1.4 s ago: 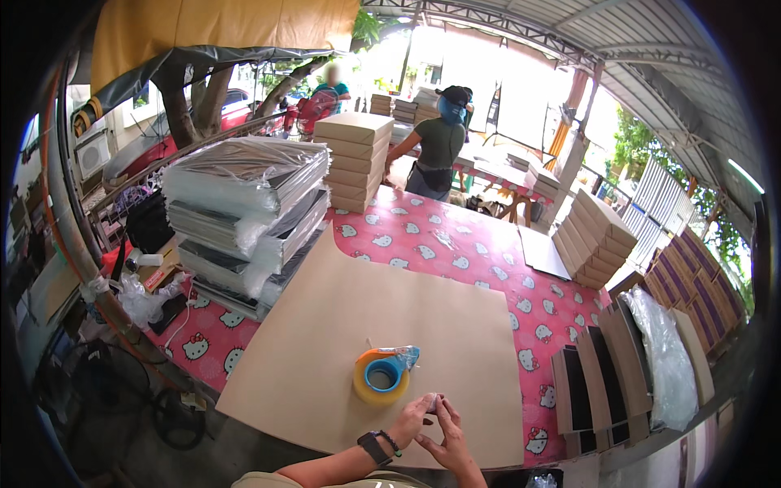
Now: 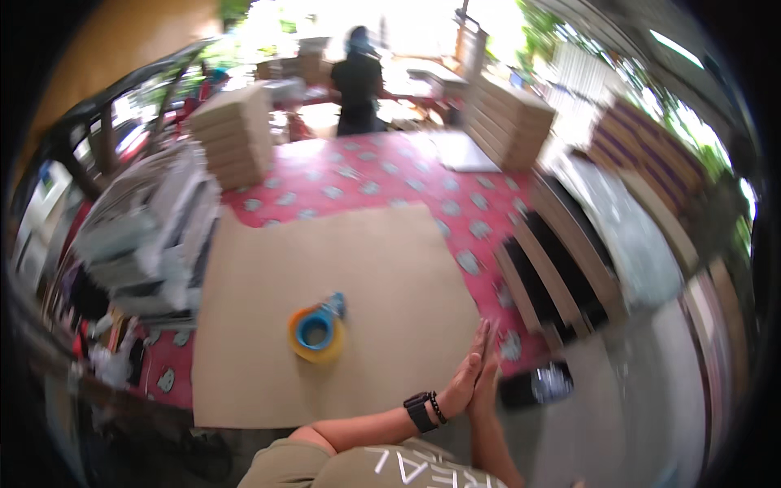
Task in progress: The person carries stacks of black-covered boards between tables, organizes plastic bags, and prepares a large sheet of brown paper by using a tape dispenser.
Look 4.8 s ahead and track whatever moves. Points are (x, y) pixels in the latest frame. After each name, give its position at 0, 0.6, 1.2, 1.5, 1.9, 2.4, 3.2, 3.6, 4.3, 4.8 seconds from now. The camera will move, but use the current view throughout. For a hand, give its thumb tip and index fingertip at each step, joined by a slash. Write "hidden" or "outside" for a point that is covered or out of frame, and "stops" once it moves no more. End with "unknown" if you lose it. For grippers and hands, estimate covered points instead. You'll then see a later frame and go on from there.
left hand: (476, 361)/(481, 326) (598, 451)/(605, 439) (558, 367)/(556, 365) (547, 360)/(545, 359) (583, 364)/(573, 363) (647, 365)/(642, 365) (681, 419)/(679, 419) (687, 419)/(684, 419) unknown
right hand: (499, 356)/(489, 325) (630, 427)/(632, 419) outside outside (638, 456)/(635, 457) (695, 424)/(692, 431) outside unknown

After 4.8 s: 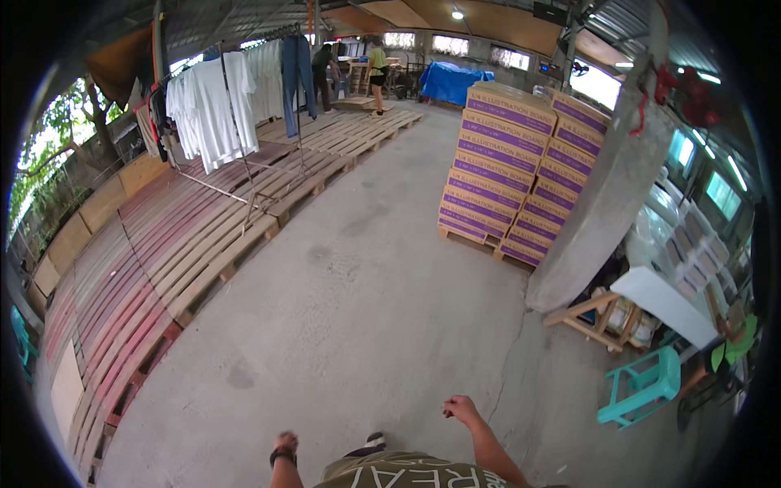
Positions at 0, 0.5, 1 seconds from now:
left hand: (291, 433)/(294, 431) (431, 237)/(433, 238) (398, 175)/(397, 176)
right hand: (445, 401)/(446, 404) (443, 230)/(440, 234) (402, 167)/(401, 169)

